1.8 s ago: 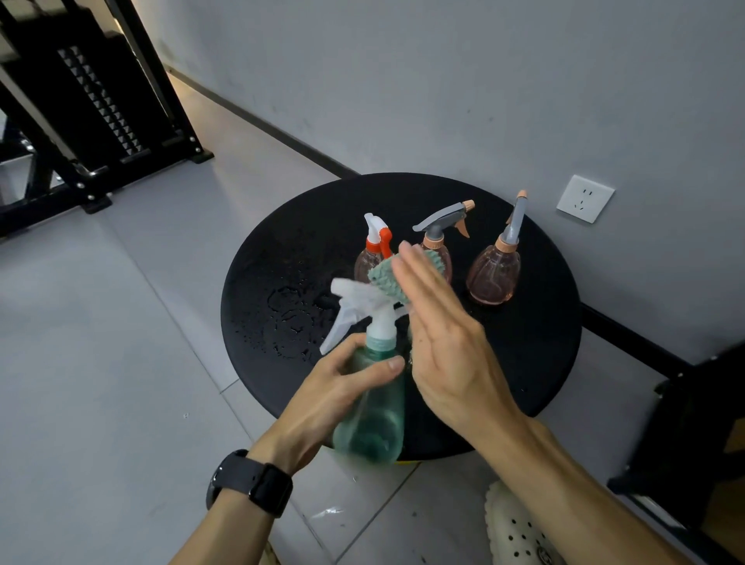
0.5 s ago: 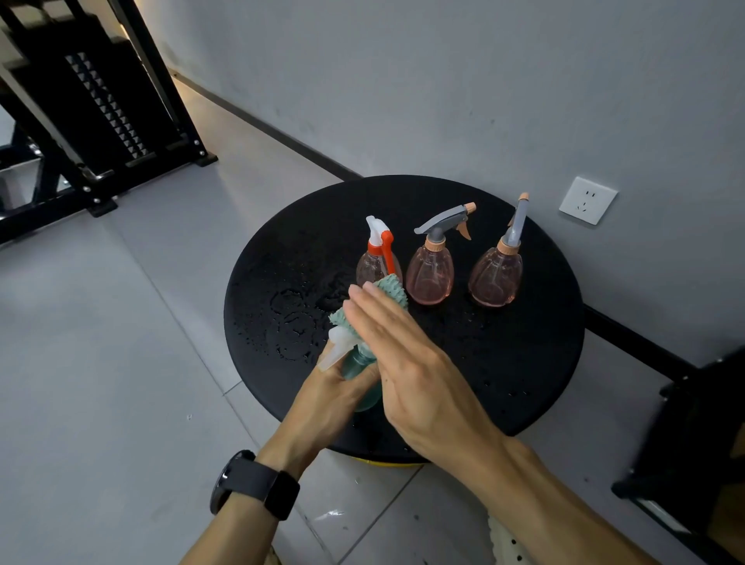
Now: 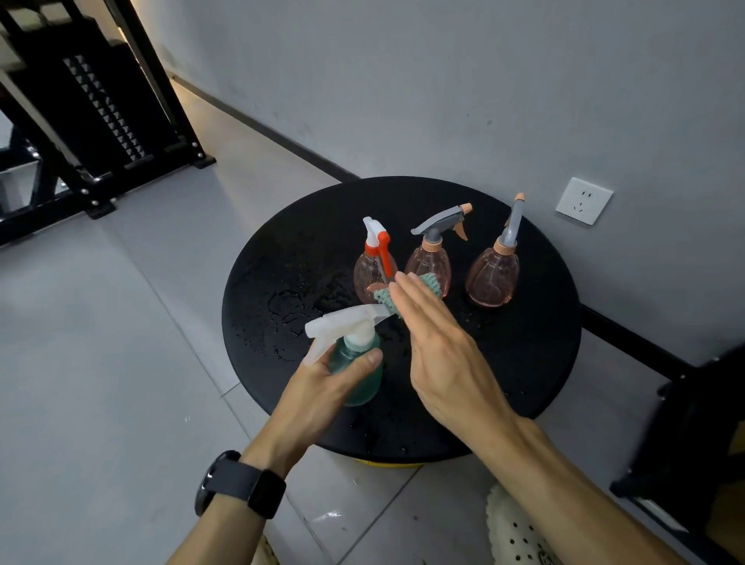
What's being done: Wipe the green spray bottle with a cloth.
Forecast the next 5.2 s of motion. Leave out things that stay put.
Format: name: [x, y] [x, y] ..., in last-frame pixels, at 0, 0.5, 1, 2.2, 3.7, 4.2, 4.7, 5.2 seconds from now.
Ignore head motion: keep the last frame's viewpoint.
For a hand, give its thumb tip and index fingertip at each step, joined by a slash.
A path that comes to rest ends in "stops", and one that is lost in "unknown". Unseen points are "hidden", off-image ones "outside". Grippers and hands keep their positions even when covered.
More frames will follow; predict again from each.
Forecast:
green spray bottle: [359, 361] [352, 370] [353, 354] [358, 327] [276, 364] [266, 320] [267, 304] [270, 304]
green cloth: [407, 295] [361, 307] [387, 304] [337, 336] [396, 306] [384, 305] [388, 305] [391, 303]
left hand: [381, 355]/[369, 332] [374, 367]/[387, 338] [347, 317]/[356, 307] [298, 325]/[331, 340] [267, 327]/[266, 322] [257, 284]/[255, 303] [262, 276]/[258, 283] [268, 286]/[262, 287]
right hand: [418, 330]/[400, 277] [386, 353]/[340, 297] [410, 332]/[383, 280] [336, 379]/[294, 329] [409, 346]/[389, 284] [405, 344]/[381, 281] [407, 342]/[385, 282] [408, 339]/[392, 279]

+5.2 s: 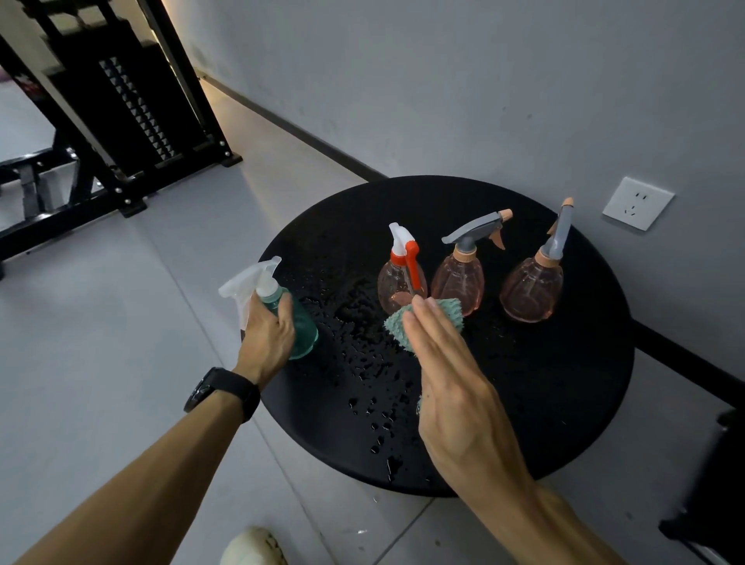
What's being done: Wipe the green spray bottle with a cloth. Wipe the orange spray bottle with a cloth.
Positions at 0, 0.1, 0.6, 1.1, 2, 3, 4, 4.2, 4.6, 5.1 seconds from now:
green cloth: [420, 326] [422, 326] [442, 312] [465, 308] [465, 306] [401, 359] [405, 348] [413, 351] [398, 344] [384, 347]
pink spray bottle with orange and white trigger: [402, 277] [402, 277] [402, 277] [402, 277] [407, 284] [379, 357] [401, 363] [392, 358] [412, 370] [369, 352]
left hand: [287, 297]/[281, 296] [295, 295]/[279, 289] [317, 342]/[298, 332] [384, 257]/[364, 237] [412, 265]/[407, 259] [391, 302]/[409, 332] [396, 323]/[452, 342] [377, 306]/[438, 336] [396, 321]/[453, 329] [343, 307]/[420, 329]
right hand: [439, 368]/[423, 300] [437, 367]/[420, 301] [451, 361]/[436, 292] [476, 356]/[461, 289] [477, 353]/[462, 287] [372, 409]/[374, 328] [407, 376]/[391, 317] [412, 390]/[393, 330] [414, 360]/[397, 306] [386, 378]/[371, 321]

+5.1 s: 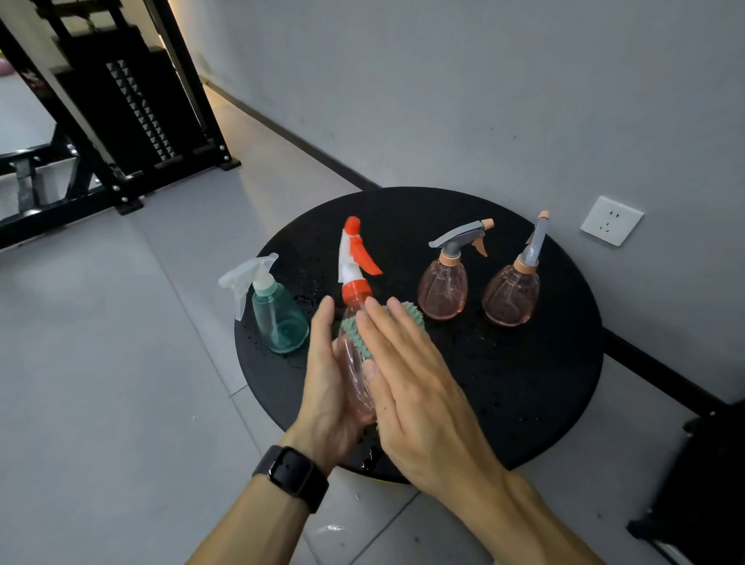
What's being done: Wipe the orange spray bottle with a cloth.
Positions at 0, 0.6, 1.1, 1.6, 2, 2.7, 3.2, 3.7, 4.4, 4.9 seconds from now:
green cloth: [370, 332] [392, 315] [376, 331] [388, 314] [383, 327] [403, 308] [389, 320] [397, 314] [384, 325] [407, 310]
pink spray bottle with orange and white trigger: [356, 338] [395, 347] [364, 326] [387, 349] [368, 338] [400, 345] [375, 333] [396, 346] [365, 325] [406, 342]
left hand: [335, 297]/[403, 319] [379, 314]/[428, 323] [337, 295]/[398, 303] [385, 315]/[430, 333] [350, 301]/[405, 311] [392, 316]/[434, 345] [361, 299]/[407, 308] [388, 326]/[418, 367] [359, 290]/[397, 299] [397, 310]/[439, 322]
right hand: [370, 358]/[360, 309] [395, 332]/[382, 287] [377, 353]/[367, 300] [395, 328]/[383, 282] [385, 348]/[381, 295] [413, 317]/[404, 272] [392, 343]/[386, 289] [402, 329]/[394, 281] [382, 345]/[382, 289] [414, 320]/[408, 272]

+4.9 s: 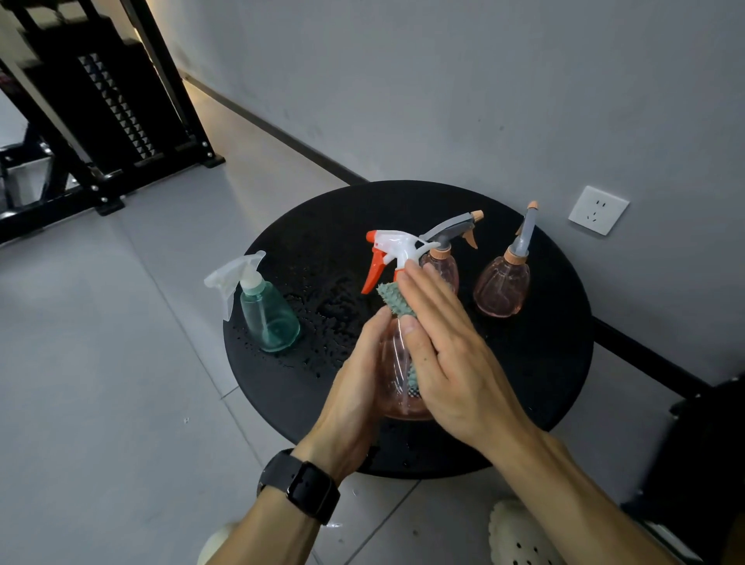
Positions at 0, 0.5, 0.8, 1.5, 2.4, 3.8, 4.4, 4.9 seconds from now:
green cloth: [399, 305] [367, 324] [378, 311] [375, 316] [379, 304] [372, 316] [397, 300] [378, 314]
pink spray bottle with orange and white trigger: [399, 338] [353, 318] [368, 331] [359, 317] [375, 328] [358, 322] [394, 330] [366, 328]
left hand: [389, 306]/[432, 316] [336, 274]/[361, 290] [364, 298]/[396, 301] [361, 280]/[368, 291] [362, 292]/[400, 293] [353, 285]/[388, 290] [392, 292]/[403, 304] [357, 296]/[397, 305]
right hand: [406, 314]/[399, 266] [368, 344]/[366, 288] [378, 333]/[375, 279] [377, 326]/[374, 270] [383, 316]/[376, 266] [377, 331]/[371, 276] [405, 305]/[395, 260] [384, 326]/[380, 275]

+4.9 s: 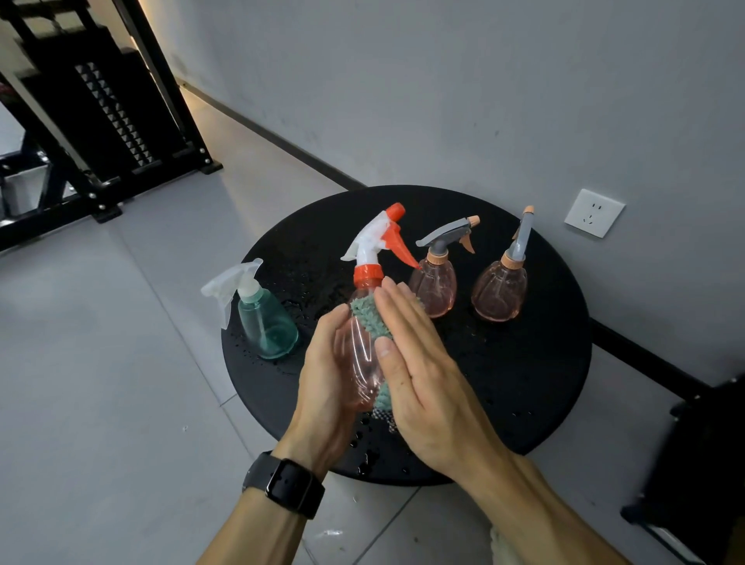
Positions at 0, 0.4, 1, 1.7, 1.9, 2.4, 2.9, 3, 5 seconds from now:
green cloth: [375, 323] [391, 315] [366, 327] [375, 324] [372, 324] [403, 313] [402, 314] [409, 309] hidden
pink spray bottle with orange and white trigger: [363, 335] [395, 356] [360, 344] [362, 342] [354, 338] [389, 354] [367, 333] [363, 330] hidden
left hand: [354, 304]/[394, 312] [396, 315]/[425, 341] [355, 306]/[377, 344] [363, 292]/[400, 314] [344, 288]/[385, 302] [403, 320]/[429, 332] [363, 297]/[394, 307] [346, 290]/[387, 304] unknown
right hand: [381, 335]/[377, 283] [398, 324]/[392, 279] [372, 342]/[366, 291] [382, 332]/[379, 281] [379, 336]/[375, 286] [409, 316]/[400, 276] [412, 315]/[402, 279] [420, 312]/[410, 276] unknown

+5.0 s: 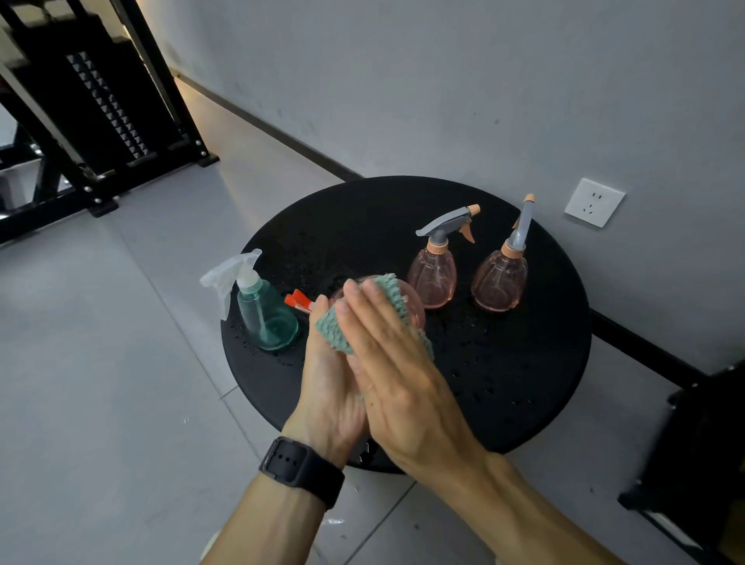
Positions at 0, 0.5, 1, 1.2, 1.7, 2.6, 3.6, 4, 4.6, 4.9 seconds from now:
green cloth: hidden [405, 287] [402, 294] [402, 297] [405, 312] [380, 302] [395, 307] [431, 276] [388, 301] [423, 297]
pink spray bottle with orange and white trigger: hidden [374, 322] [374, 324] [383, 338] [383, 348] [400, 398] [394, 377] [395, 358] [385, 353] [394, 346]

